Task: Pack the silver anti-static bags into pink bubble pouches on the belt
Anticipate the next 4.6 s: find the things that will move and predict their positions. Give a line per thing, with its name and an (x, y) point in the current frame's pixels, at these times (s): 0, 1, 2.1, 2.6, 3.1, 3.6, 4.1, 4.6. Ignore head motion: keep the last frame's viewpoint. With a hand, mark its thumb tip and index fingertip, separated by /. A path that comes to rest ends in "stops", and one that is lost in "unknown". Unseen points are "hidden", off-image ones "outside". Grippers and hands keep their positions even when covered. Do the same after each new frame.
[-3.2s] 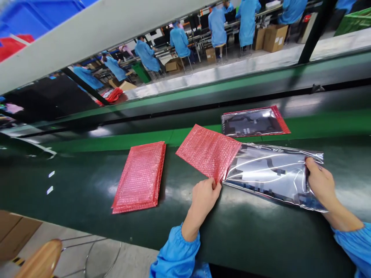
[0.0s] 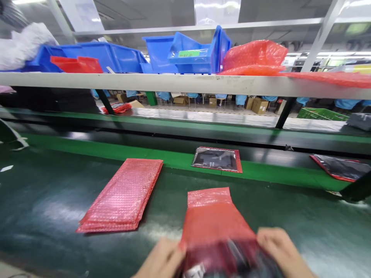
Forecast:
pink bubble pouch: (213, 228) (267, 179) (164, 186) (132, 188) stops
silver anti-static bag: (229, 261) (257, 163) hidden hidden hidden hidden hidden hidden
pink bubble pouch: (238, 161) (238, 161) (238, 161) (238, 161) (206, 156) (205, 161) (231, 198) (232, 213)
silver anti-static bag: (215, 159) (215, 159) (215, 159) (215, 159) (189, 158) (190, 161) (218, 180) (229, 185)
left hand: (190, 229)/(178, 259) (229, 161)/(226, 185) unknown
right hand: (253, 221)/(260, 248) (298, 173)/(298, 189) (216, 197)/(216, 203) (228, 176)/(227, 179) (215, 167)/(219, 171) (204, 180)/(205, 189) (227, 211)/(230, 213) (222, 216)/(224, 220)

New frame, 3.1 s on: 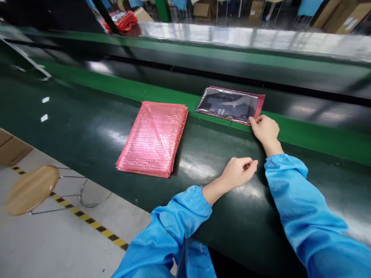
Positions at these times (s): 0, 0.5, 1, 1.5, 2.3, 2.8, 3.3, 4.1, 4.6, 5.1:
pink bubble pouch: (259, 107) (348, 137) hidden (365, 255) outside (352, 214) (317, 180) (356, 179) (352, 186) (285, 160)
silver anti-static bag: (227, 105) (259, 119) (330, 175) (334, 179) hidden outside outside outside outside outside
left hand: (256, 164)/(252, 175) (223, 134)/(230, 136) (233, 152)/(238, 152) (238, 155)/(240, 155) (240, 151)/(241, 158) unknown
right hand: (252, 119)/(255, 125) (242, 139)/(240, 148) (268, 180)/(268, 180) (263, 186)/(259, 185) (285, 174)/(268, 184) (356, 175)/(343, 178) (361, 179)/(348, 177) (359, 175)/(344, 177) (315, 180)/(301, 181) (330, 178)/(316, 188)

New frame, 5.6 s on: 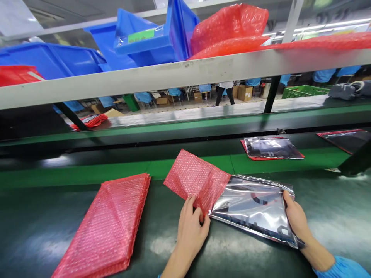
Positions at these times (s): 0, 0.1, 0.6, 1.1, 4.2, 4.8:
pink bubble pouch: (196, 181) (197, 181) (214, 165) (185, 185) (221, 241) (214, 223)
silver anti-static bag: (255, 207) (256, 207) (267, 196) (239, 218) outside (216, 214)
left hand: (202, 214)/(201, 221) (203, 215)/(202, 223) (250, 269)/(256, 274) (215, 210)/(207, 205) unknown
right hand: (283, 192)/(280, 204) (285, 192)/(282, 205) (291, 189)/(284, 202) (263, 204)/(256, 209) (280, 242)/(298, 271) (284, 202)/(298, 231)

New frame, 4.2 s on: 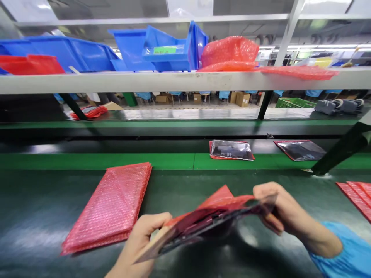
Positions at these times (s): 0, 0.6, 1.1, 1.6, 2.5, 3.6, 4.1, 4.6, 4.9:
pink bubble pouch: (212, 212) (207, 197) (231, 185) (202, 190) (124, 196) stops
silver anti-static bag: (212, 228) (211, 178) hidden hidden hidden hidden hidden hidden hidden
pink bubble pouch: (220, 158) (220, 158) (220, 158) (220, 158) (220, 158) (206, 154) (210, 178) (201, 168) (198, 176)
silver anti-static bag: (232, 150) (232, 150) (232, 150) (232, 150) (232, 150) (208, 146) (224, 171) (238, 181) (243, 189)
right hand: (252, 202)/(263, 223) (255, 172)/(263, 192) (253, 161)/(255, 181) (201, 227)/(204, 235) (205, 224)/(207, 231) (225, 151)/(230, 156) (245, 190)/(247, 195) (266, 189)/(270, 190) (267, 179)/(262, 184)

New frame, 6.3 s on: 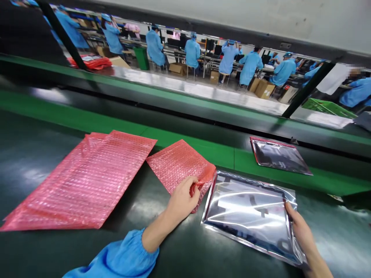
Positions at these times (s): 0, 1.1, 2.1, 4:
pink bubble pouch: (181, 168) (180, 170) (182, 165) (197, 165)
silver anti-static bag: (252, 216) (240, 225) (245, 211) (254, 206)
left hand: (195, 188)/(199, 188) (201, 190)/(206, 190) (194, 193)/(202, 180) (199, 198)/(197, 203)
right hand: (281, 207)/(279, 207) (271, 205)/(268, 216) (273, 203)/(269, 212) (281, 203)/(282, 216)

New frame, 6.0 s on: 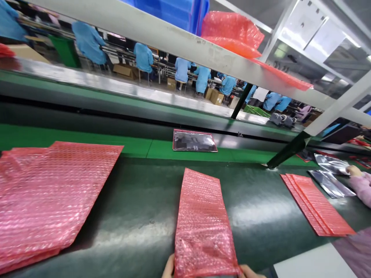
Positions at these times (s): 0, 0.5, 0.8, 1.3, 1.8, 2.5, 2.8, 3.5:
pink bubble pouch: hidden hidden hidden (225, 233) (207, 175) (65, 173) (57, 200) (21, 199)

